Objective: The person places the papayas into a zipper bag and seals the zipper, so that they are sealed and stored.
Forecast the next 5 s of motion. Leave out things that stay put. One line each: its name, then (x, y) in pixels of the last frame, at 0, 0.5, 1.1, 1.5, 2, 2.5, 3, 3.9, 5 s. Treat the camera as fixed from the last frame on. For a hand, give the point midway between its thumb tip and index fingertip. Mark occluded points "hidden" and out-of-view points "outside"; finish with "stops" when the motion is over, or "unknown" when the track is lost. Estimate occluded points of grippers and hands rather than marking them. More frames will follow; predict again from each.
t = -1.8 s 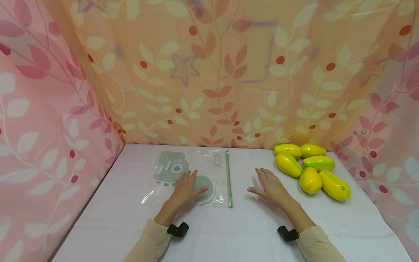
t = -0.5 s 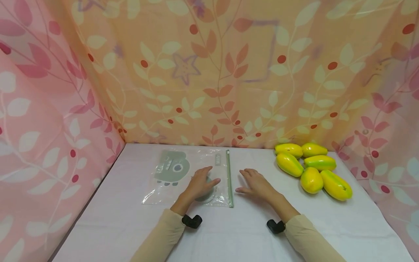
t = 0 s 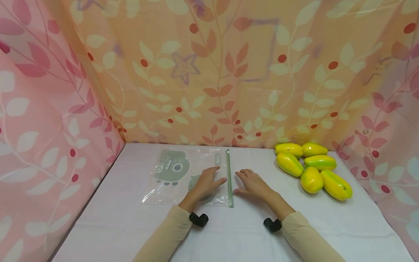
left hand: (222, 174) (226, 174) (228, 178) (229, 179) (227, 180) (226, 181) stops
right hand: (234, 184) (231, 186) (230, 186) (230, 185) (228, 186) (229, 186) (228, 186) (229, 185) (259, 159)

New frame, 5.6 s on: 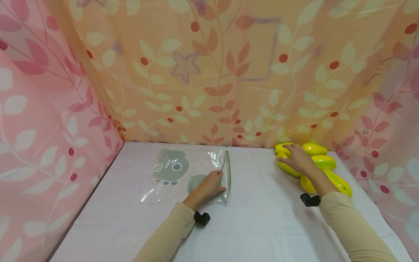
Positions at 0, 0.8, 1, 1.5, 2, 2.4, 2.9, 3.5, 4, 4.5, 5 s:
yellow papaya: (287, 166) (288, 163) (288, 163) (287, 162) (286, 162) (274, 163) (255, 164) (240, 165) stops
right hand: (280, 154) (287, 160) (287, 160) (286, 160) (286, 160) (273, 159) (254, 160) (237, 162) (234, 164) stops

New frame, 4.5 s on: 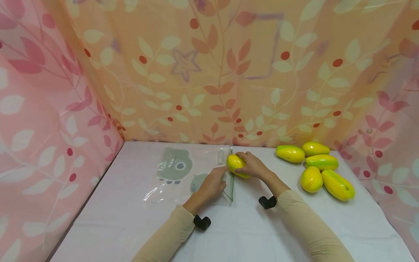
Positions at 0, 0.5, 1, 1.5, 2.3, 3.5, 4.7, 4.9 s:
yellow papaya: (238, 166) (238, 167) (237, 167) (237, 167) (237, 164) (230, 162) (219, 158) (219, 158)
left hand: (226, 175) (222, 178) (222, 179) (220, 181) (225, 175) stops
right hand: (235, 164) (234, 164) (235, 165) (235, 165) (235, 162) (235, 165) (238, 162) (244, 159)

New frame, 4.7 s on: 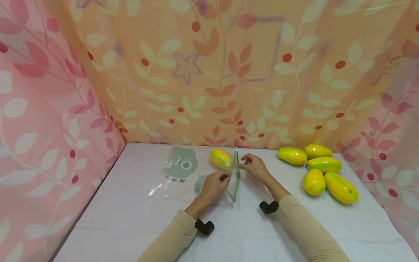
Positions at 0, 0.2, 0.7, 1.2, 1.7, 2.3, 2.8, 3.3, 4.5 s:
yellow papaya: (293, 156) (293, 156) (293, 156) (293, 156) (292, 156) (292, 155) (292, 155) (293, 156) (275, 163)
right hand: (240, 164) (246, 161) (262, 153) (279, 148) (289, 150) (292, 154) (292, 155) (291, 155) (275, 162)

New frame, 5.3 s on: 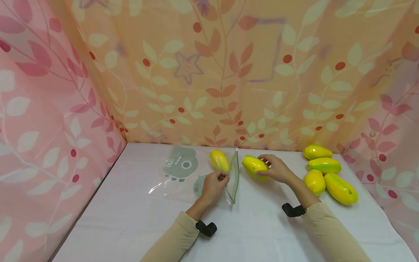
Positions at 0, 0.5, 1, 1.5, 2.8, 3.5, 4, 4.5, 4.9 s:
yellow papaya: (256, 167) (244, 170) (237, 168) (233, 166) (224, 164) stops
right hand: (257, 166) (243, 169) (237, 167) (234, 165) (231, 166) (233, 167) (255, 168) (281, 165) (308, 166)

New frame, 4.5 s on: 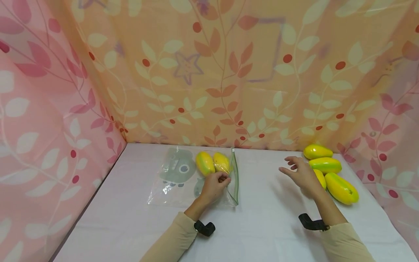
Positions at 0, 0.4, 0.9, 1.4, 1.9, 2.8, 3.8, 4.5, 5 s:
yellow papaya: (318, 180) (318, 180) (318, 180) (310, 181) (307, 180) (306, 180) (299, 177) (285, 170) (276, 168)
right hand: (282, 164) (309, 166) (322, 180) (313, 179) (309, 178) (308, 178) (301, 175) (286, 167) (275, 164)

